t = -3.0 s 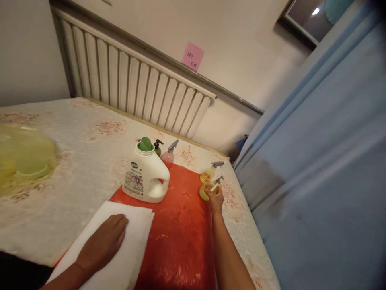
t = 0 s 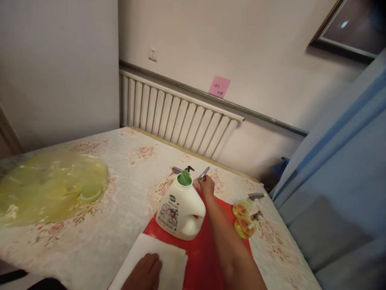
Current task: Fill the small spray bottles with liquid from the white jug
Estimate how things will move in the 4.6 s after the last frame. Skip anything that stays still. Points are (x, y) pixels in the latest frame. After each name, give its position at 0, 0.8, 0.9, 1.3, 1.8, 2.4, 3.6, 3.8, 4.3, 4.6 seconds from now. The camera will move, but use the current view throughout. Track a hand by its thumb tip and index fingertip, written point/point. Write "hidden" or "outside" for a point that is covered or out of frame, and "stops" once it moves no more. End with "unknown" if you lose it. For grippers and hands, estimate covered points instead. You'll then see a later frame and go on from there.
clear pink spray bottle: (198, 185) (217, 214) (219, 229) (215, 285) outside outside outside outside outside (188, 269)
grey trigger spray head with tube: (204, 174) (233, 198) (239, 213) (239, 261) (228, 281) (224, 285) outside outside (245, 258) (213, 245)
left hand: (154, 274)/(163, 264) (155, 270)/(162, 268) (156, 270)/(161, 272) (158, 269)/(161, 271) outside/(196, 255) outside/(214, 276) outside/(211, 270) outside/(211, 269) outside/(209, 265) outside/(191, 242)
right hand: (199, 179)/(200, 178) (226, 201)/(225, 200) (230, 215)/(229, 213) (226, 264)/(224, 256) (218, 288)/(216, 280) outside/(215, 282) outside outside (240, 267)/(241, 256) (215, 255)/(214, 246)

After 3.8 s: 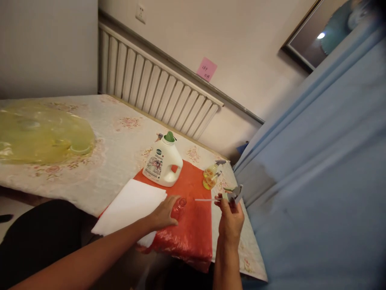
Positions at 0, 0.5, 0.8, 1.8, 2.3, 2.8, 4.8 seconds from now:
clear pink spray bottle: (178, 209) (178, 207) (167, 194) (146, 171) (143, 171) (152, 169) (157, 176)
grey trigger spray head with tube: (233, 195) (203, 187) (185, 187) (179, 192) stops
white jug with green spout: (163, 162) (163, 162) (163, 162) (163, 160) (163, 151) (180, 161) (190, 185)
left hand: (175, 223)/(181, 197) (173, 219)/(180, 194) (162, 206)/(169, 182) (146, 179)/(151, 163) (142, 179)/(149, 163) (151, 178)/(154, 161) (155, 182)/(156, 169)
right hand: (223, 197)/(225, 193) (199, 192)/(201, 189) (185, 193)/(185, 189) (172, 167)/(173, 166) (174, 155)/(176, 155) (193, 159)/(196, 160) (200, 173)/(200, 176)

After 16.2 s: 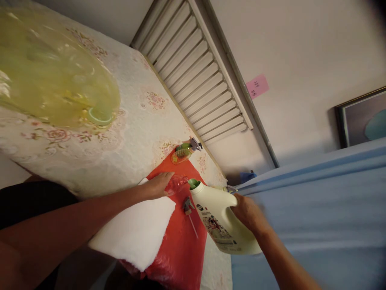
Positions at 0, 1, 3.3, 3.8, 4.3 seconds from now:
clear pink spray bottle: (176, 184) hidden (175, 183) (173, 176) (164, 185)
white jug with green spout: (222, 219) (222, 218) (210, 183) (203, 176) (190, 173)
right hand: (233, 205)/(232, 206) (235, 205)/(232, 206) (222, 188)/(221, 185) (212, 184)/(212, 180) (197, 182)/(198, 176)

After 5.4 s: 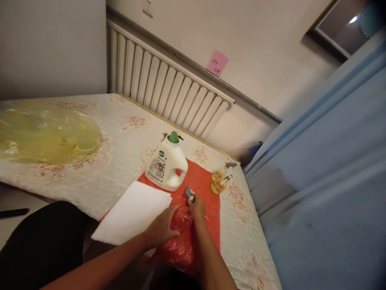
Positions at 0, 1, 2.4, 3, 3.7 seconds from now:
grey trigger spray head with tube: (190, 196) (218, 216) (210, 225) (209, 224) (233, 204)
right hand: (189, 200)/(189, 196) (221, 226)/(216, 221) (213, 221)/(209, 223) (214, 223)/(207, 223) (228, 206)/(227, 204)

